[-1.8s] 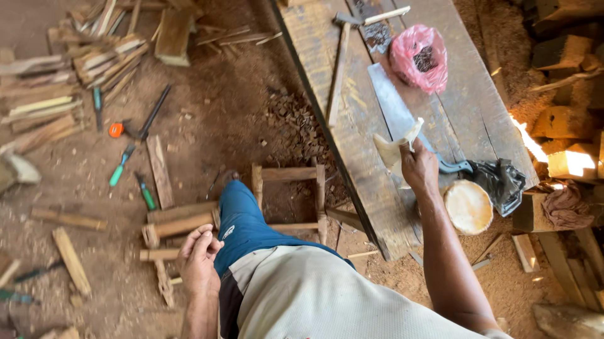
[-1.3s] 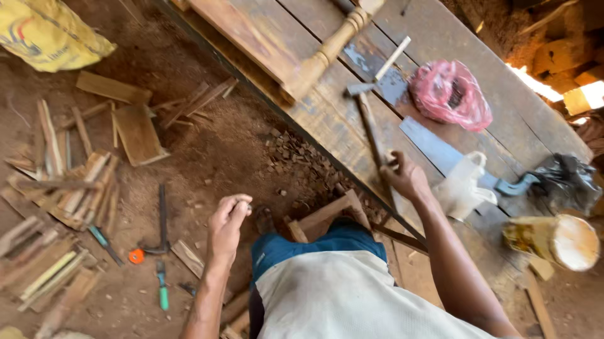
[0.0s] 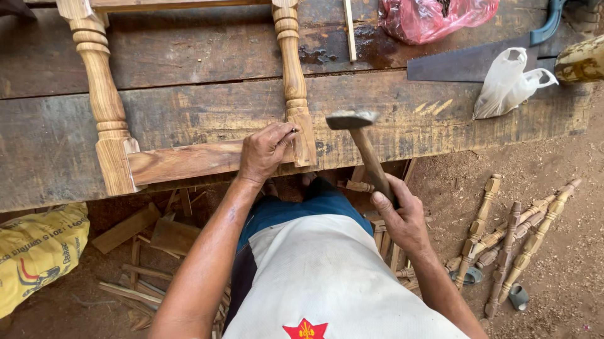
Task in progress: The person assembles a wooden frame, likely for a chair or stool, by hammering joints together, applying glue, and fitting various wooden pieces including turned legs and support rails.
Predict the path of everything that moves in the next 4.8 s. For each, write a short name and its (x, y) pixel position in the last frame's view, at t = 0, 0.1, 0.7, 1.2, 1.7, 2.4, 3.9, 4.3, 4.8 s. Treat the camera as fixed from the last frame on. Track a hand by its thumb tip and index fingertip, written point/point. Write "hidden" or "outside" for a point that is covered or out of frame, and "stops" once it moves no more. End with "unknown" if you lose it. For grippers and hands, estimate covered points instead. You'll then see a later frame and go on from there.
hammer with wooden handle: (366, 153) (361, 150) (349, 148) (334, 149) (351, 145) (370, 141) (336, 149) (351, 150) (348, 144)
right hand: (373, 197)/(378, 178) (370, 195)/(376, 173) (370, 197)/(374, 171) (369, 194)/(355, 171) (377, 194)/(371, 175) (383, 192)/(383, 172) (363, 192)/(357, 170) (365, 204)/(367, 180) (367, 184)/(370, 168)

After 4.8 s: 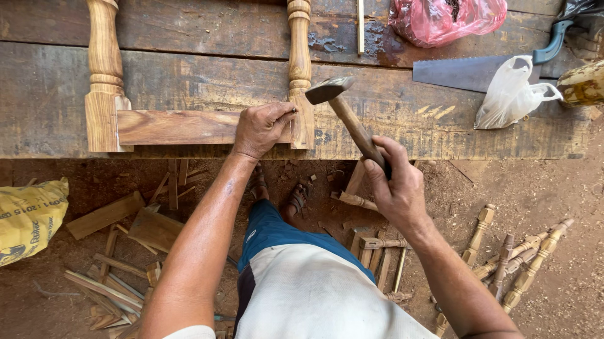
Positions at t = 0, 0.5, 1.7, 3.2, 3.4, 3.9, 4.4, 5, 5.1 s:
hammer with wooden handle: (353, 126) (334, 129) (329, 131) (349, 134) (339, 132) (356, 132) (352, 141) (337, 139) (343, 138)
left hand: (295, 116)/(293, 108) (295, 115)/(296, 110) (296, 116)/(295, 110) (297, 116)/(298, 112) (297, 115)/(295, 112) (294, 110)/(293, 104) (300, 121)/(298, 112) (300, 122)/(298, 119) (301, 121)/(299, 119)
right hand: (371, 161)/(375, 146) (358, 165)/(353, 138) (357, 165)/(346, 140) (370, 169)/(365, 147) (361, 173)/(354, 149) (372, 176)/(372, 148) (365, 180)/(368, 152) (363, 179)/(353, 153) (367, 179)/(359, 155)

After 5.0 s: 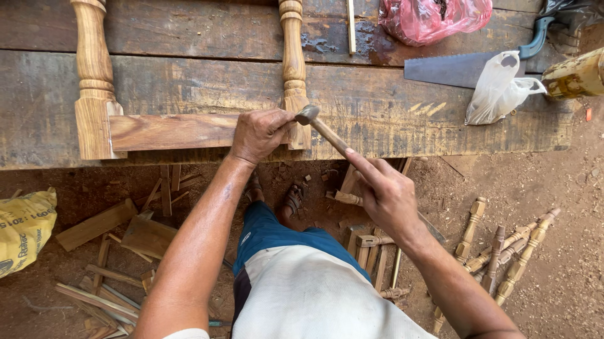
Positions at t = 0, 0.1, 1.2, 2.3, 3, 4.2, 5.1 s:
hammer with wooden handle: (333, 138) (340, 137) (352, 138) (332, 145) (330, 143) (365, 141) (367, 91)
left hand: (296, 123)/(293, 121) (296, 122)/(294, 120) (293, 118)/(294, 112) (295, 130)/(293, 122) (293, 129)/(290, 124) (291, 120)/(292, 116) outside
right hand: (361, 177)/(349, 152) (364, 177)/(356, 153) (366, 178)/(366, 151) (357, 180)/(348, 156) (356, 181)/(346, 157) (374, 176)/(382, 153) (366, 127)/(374, 114)

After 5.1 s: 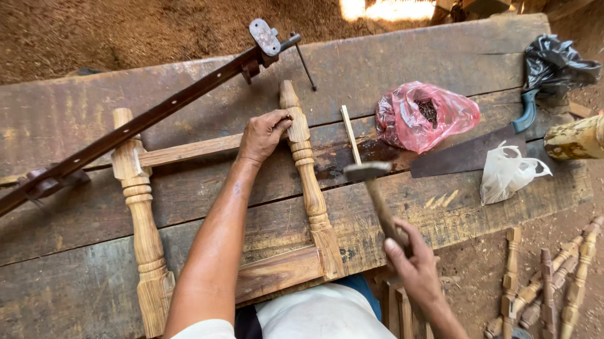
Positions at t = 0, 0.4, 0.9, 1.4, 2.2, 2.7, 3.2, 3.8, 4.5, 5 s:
hammer with wooden handle: (381, 207) (356, 138) (330, 129) (323, 129) (330, 117) (319, 134) (347, 130) (350, 149) (325, 137) (328, 136)
left hand: (291, 123)/(290, 114) (291, 122)/(289, 114) (291, 125)/(291, 117) (291, 126)/(291, 120) (289, 126)/(289, 119) (290, 127)/(289, 121) (286, 125)/(285, 120) (290, 132)/(291, 126) stops
right hand: (388, 248)/(391, 227) (372, 178)/(379, 150) (349, 162)/(349, 137) (349, 163)/(340, 137) (354, 157)/(347, 131) (346, 167)/(335, 144) (361, 166)/(364, 140) (362, 186)/(365, 161) (347, 170)/(344, 143) (351, 174)/(345, 150)

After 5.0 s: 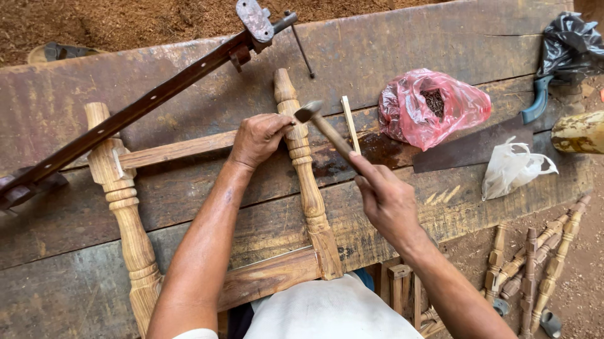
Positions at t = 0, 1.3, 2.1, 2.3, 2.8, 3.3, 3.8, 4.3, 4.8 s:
hammer with wooden handle: (333, 137) (337, 142) (352, 134) (348, 134) (329, 138) (335, 138) (358, 139) (348, 147) (342, 142)
right hand: (357, 181)/(352, 156) (353, 182)/(354, 156) (366, 179)/(370, 152) (362, 179)/(367, 153) (351, 177)/(350, 151) (353, 180)/(353, 154) (370, 183)/(376, 159) (361, 188)/(368, 162) (356, 181)/(362, 156)

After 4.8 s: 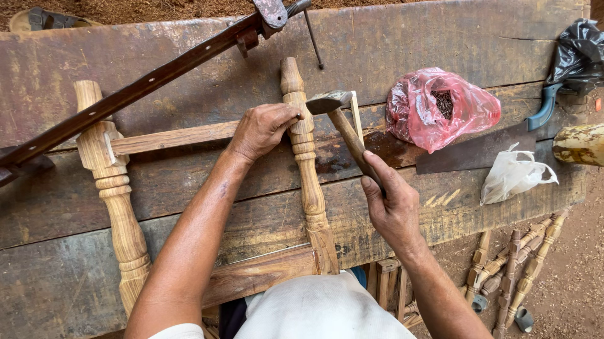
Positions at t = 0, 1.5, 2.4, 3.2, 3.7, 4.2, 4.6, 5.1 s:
hammer with wooden handle: (350, 137) (345, 136) (335, 139) (348, 137) (336, 135) (359, 136) (343, 136) (341, 134)
right hand: (363, 178)/(371, 153) (363, 182)/(364, 154) (355, 177)/(355, 152) (362, 180)/(366, 156) (361, 177)/(358, 153) (370, 185)/(374, 158) (359, 178)/(364, 153) (357, 179)/(358, 152)

